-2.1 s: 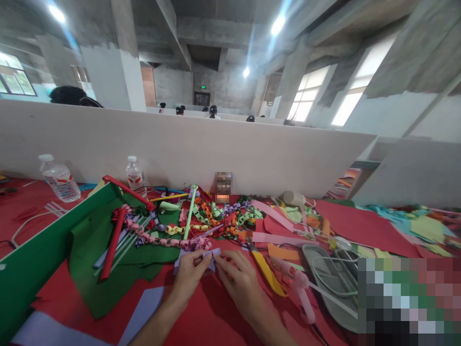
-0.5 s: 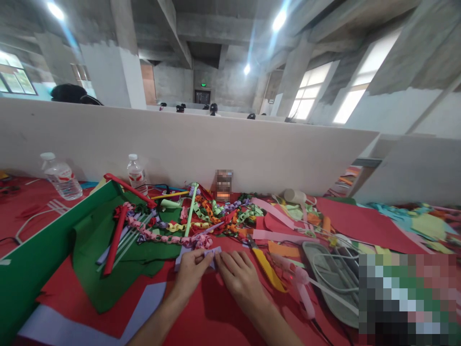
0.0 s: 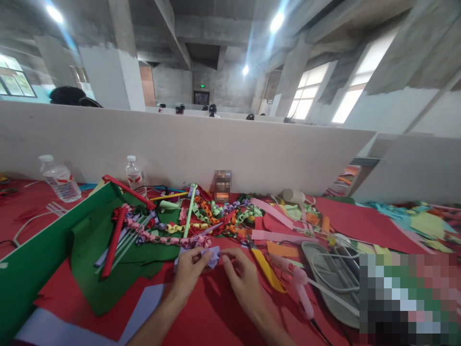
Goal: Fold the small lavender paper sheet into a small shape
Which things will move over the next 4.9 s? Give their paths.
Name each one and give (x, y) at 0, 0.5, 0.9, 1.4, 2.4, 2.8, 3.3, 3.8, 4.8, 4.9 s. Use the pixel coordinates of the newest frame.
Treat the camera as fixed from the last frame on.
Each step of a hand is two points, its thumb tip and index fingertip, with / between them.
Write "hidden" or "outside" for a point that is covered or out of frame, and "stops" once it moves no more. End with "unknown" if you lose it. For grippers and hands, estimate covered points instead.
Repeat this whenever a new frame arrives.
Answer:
small lavender paper sheet: (211, 256) (214, 258) (214, 259) (215, 260) (216, 267) (217, 262) (216, 254) (216, 251) stops
left hand: (214, 252)/(215, 252) (214, 253)/(217, 256) (217, 255)/(217, 264) (221, 259)/(218, 267) (221, 268)/(219, 273) (221, 262)/(216, 254) (216, 256)/(208, 250) (216, 254)/(220, 256) (216, 254)/(213, 254) (216, 253)/(212, 255)
right hand: (224, 257)/(219, 257) (219, 258)/(218, 265) (219, 258)/(219, 263) (221, 257)/(220, 261) (225, 253)/(223, 258) (219, 258)/(222, 270) (222, 257)/(220, 261) (224, 264)/(216, 262) (225, 253)/(223, 256) (223, 254)/(222, 260)

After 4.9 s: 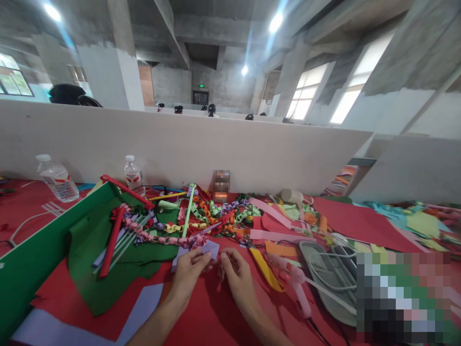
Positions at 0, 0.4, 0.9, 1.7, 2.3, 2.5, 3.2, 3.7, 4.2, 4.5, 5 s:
small lavender paper sheet: (211, 250) (211, 251) (212, 251) (215, 255) (215, 258) stops
left hand: (214, 253)/(211, 255) (215, 255)/(213, 253) (216, 255)/(210, 253) (216, 259)/(217, 262) (218, 259)/(218, 264) (217, 259)/(217, 267) (214, 256)/(217, 261) (215, 254)/(218, 258) (214, 255)/(216, 257) (213, 254)/(214, 262) (216, 255)/(219, 252)
right hand: (221, 253)/(220, 259) (214, 258)/(217, 272) (214, 259)/(215, 272) (220, 256)/(220, 251) (219, 256)/(218, 253) (219, 257)/(219, 258) (220, 267)/(212, 261) (225, 256)/(220, 253) (219, 259)/(218, 263) (217, 259)/(216, 265) (219, 256)/(218, 263)

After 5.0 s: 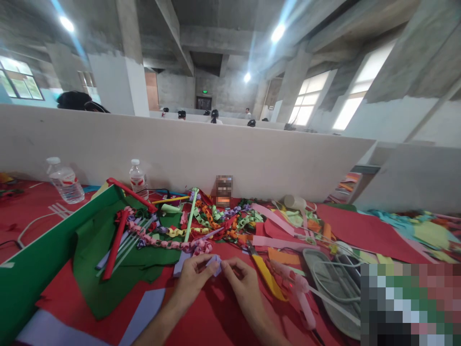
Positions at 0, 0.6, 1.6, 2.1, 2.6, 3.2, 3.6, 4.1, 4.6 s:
left hand: (218, 261)/(221, 258) (221, 266)/(224, 268) (222, 269)/(222, 277) (216, 259)/(219, 266) stops
right hand: (222, 262)/(220, 269) (222, 267)/(218, 256) (222, 268)/(218, 270) (222, 272)/(213, 266) (222, 264)/(218, 260) (218, 264)/(218, 271) (218, 266)/(219, 275) (220, 264)/(221, 273) (222, 261)/(223, 270)

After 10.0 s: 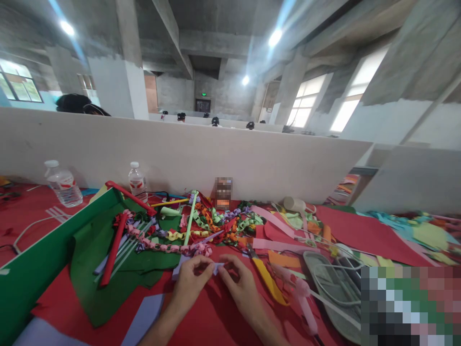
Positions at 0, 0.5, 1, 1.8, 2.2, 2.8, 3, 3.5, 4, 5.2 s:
left hand: (215, 262)/(215, 267) (219, 267)/(217, 262) (222, 275)/(219, 265) (219, 271)/(215, 263) (220, 274)/(219, 265) (219, 269)/(219, 265) (218, 268)/(218, 264) (218, 267)/(219, 261) (217, 264)/(219, 269) (215, 266)/(215, 251)
right hand: (220, 266)/(218, 263) (219, 271)/(218, 266) (223, 266)/(224, 266) (224, 267)/(222, 268) (226, 263)/(225, 265) (224, 266)/(220, 261) (221, 268)/(220, 261) (220, 267)/(218, 272) (220, 267)/(217, 278) (215, 274)/(214, 258)

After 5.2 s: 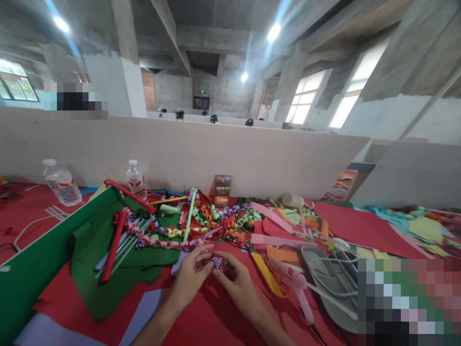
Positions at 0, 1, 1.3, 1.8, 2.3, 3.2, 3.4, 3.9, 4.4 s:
small lavender paper sheet: (217, 261) (213, 258) (214, 259) (213, 259) (215, 260) (217, 257) (218, 259) (215, 257) (210, 251)
left hand: (214, 262)/(214, 247) (210, 260)/(215, 255) (209, 259)/(213, 252) (208, 260)/(213, 252) (210, 264)/(213, 251) (213, 258)/(214, 257) (213, 259)/(215, 259) (211, 255)/(212, 255) (213, 258)/(210, 247)
right hand: (214, 269)/(213, 254) (223, 267)/(219, 262) (222, 265)/(220, 261) (220, 266)/(218, 265) (218, 262)/(220, 266) (220, 262)/(220, 267) (219, 263)/(220, 267) (220, 263)/(220, 267) (218, 265)/(213, 260)

